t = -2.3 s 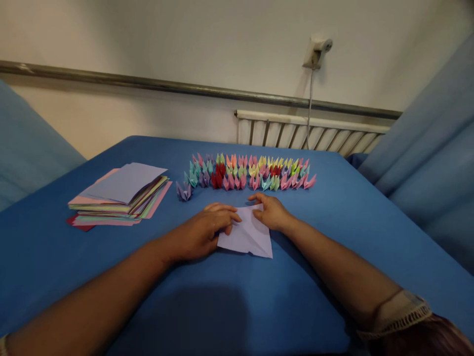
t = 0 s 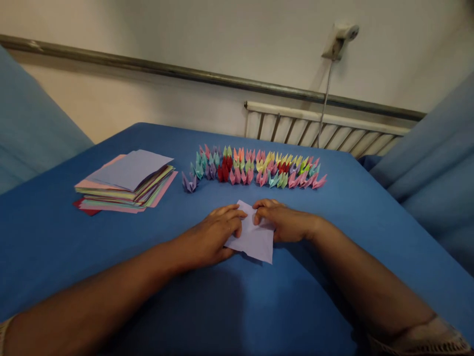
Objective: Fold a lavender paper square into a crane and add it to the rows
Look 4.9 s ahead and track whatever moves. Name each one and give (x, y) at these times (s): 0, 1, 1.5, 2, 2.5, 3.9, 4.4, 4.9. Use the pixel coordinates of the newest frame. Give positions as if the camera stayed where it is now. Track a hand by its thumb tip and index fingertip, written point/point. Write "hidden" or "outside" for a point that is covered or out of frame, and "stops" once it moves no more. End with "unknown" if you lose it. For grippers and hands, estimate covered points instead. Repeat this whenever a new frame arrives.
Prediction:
lavender paper square: (251, 233) (246, 215) (247, 213) (244, 215) (244, 216) (239, 188) (237, 189) (241, 196)
left hand: (229, 249)/(238, 240) (233, 218)/(232, 213) (233, 221)/(231, 214) (233, 221)/(230, 204) (232, 226)/(227, 209) (234, 200)/(229, 207) (233, 201)/(229, 205) (235, 208)/(234, 209)
right hand: (266, 243)/(254, 226) (260, 225)/(269, 230) (256, 222)/(264, 222) (248, 233)/(256, 211) (257, 226)/(259, 211) (251, 201)/(251, 199) (264, 189)/(264, 195) (266, 188)/(266, 183)

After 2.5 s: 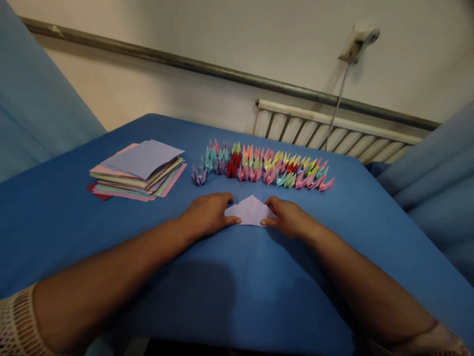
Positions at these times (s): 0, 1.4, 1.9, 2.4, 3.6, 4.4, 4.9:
lavender paper square: (250, 212) (248, 184) (246, 184) (250, 191) (257, 212) stops
left hand: (238, 220)/(233, 204) (243, 195)/(237, 202) (242, 196)/(237, 200) (244, 203)/(242, 204) (248, 213)/(243, 219) stops
right hand: (262, 223)/(264, 209) (260, 197)/(259, 196) (273, 186)/(273, 192) (275, 185)/(275, 181) (257, 205)/(261, 212) stops

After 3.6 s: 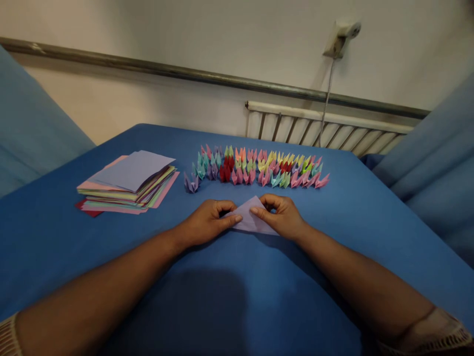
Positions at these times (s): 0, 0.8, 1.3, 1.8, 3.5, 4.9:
lavender paper square: (252, 217) (251, 219) (252, 220) (252, 219) (236, 206) (239, 206)
left hand: (243, 218)/(239, 224) (243, 216)/(240, 222) (244, 218)/(239, 221) (241, 214)/(237, 219) (250, 239)/(247, 209) (248, 257)/(244, 215)
right hand: (252, 209)/(256, 216) (251, 211)/(254, 215) (253, 212)/(252, 216) (254, 209)/(254, 211) (235, 247)/(229, 221) (242, 245)/(244, 219)

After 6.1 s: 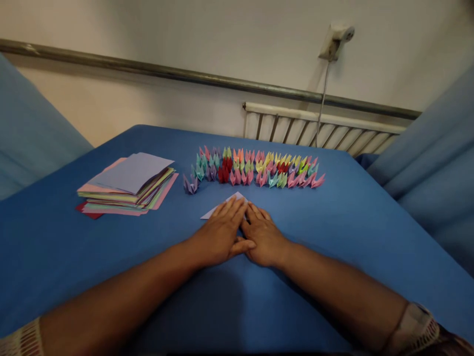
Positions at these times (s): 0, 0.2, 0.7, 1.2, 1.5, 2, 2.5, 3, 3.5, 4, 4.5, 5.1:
lavender paper square: (234, 204) (231, 202) (238, 207) (236, 200) (232, 202) (237, 206) (246, 215) (244, 207) (243, 209) (245, 209) (242, 211) (242, 211)
left hand: (253, 245)/(247, 206) (255, 234)/(251, 203) (235, 221)/(232, 195) (234, 206)/(233, 200) (231, 204)/(232, 199) (231, 202)/(227, 196) (239, 251)/(247, 209) (230, 217)/(236, 207) (231, 217)/(229, 197) (240, 229)/(246, 209) (243, 255)/(234, 213) (243, 269)/(244, 223)
right hand: (234, 239)/(235, 213) (233, 239)/(234, 211) (253, 212)/(253, 197) (261, 198)/(263, 188) (255, 203)/(259, 195) (252, 207)/(256, 195) (260, 208)/(262, 188) (266, 221)/(259, 210) (264, 215)/(269, 218) (253, 221)/(248, 209) (240, 242)/(251, 209) unknown

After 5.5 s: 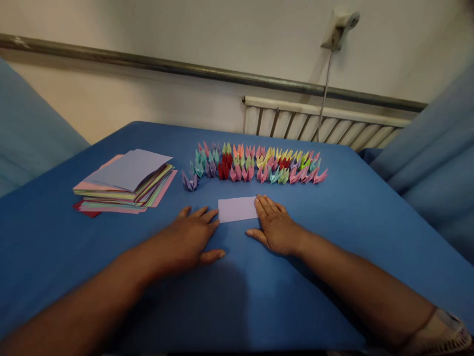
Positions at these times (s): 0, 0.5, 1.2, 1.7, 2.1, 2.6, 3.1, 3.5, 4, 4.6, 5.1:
lavender paper square: (240, 209) (241, 205) (248, 207) (237, 217) (241, 219) (242, 212) (242, 205) (242, 201) (243, 205) stops
left hand: (225, 256)/(224, 227) (247, 251)/(249, 214) (235, 219)/(242, 199) (231, 220)/(240, 214) (230, 225)/(240, 214) (227, 218)/(230, 216) (227, 208)/(222, 187) (248, 247)/(249, 212) (243, 242)/(241, 205) (234, 235)/(227, 213) (239, 210)/(235, 189)
right hand: (246, 232)/(254, 201) (245, 232)/(246, 206) (256, 210)/(255, 209) (275, 203)/(261, 193) (268, 226)/(240, 214) (268, 230)/(249, 218) (258, 213)/(260, 204) (240, 238)/(242, 204) (242, 236)/(249, 205) (257, 219)/(258, 211) (251, 212)/(256, 196)

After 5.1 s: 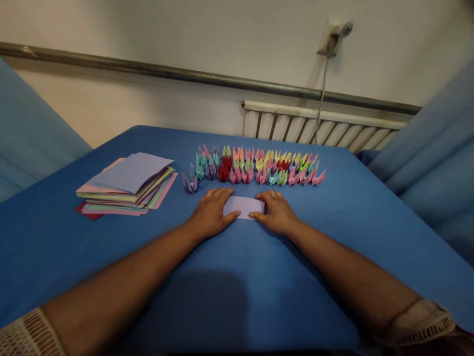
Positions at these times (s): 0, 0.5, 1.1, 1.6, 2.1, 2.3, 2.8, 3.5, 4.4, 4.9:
left hand: (239, 212)/(235, 191) (235, 215)/(233, 194) (234, 213)/(229, 201) (234, 209)/(224, 192) (232, 209)/(226, 197) (232, 212)/(228, 200) (234, 208)/(229, 208) (237, 209)/(231, 212) (231, 201)/(229, 201) (238, 211)/(234, 209)
right hand: (251, 214)/(255, 198) (254, 216)/(252, 198) (251, 217)/(253, 196) (251, 215)/(255, 193) (250, 216)/(253, 195) (251, 216)/(255, 194) (253, 209)/(259, 184) (256, 206)/(254, 201) (257, 208)/(254, 210) (255, 207)/(252, 207)

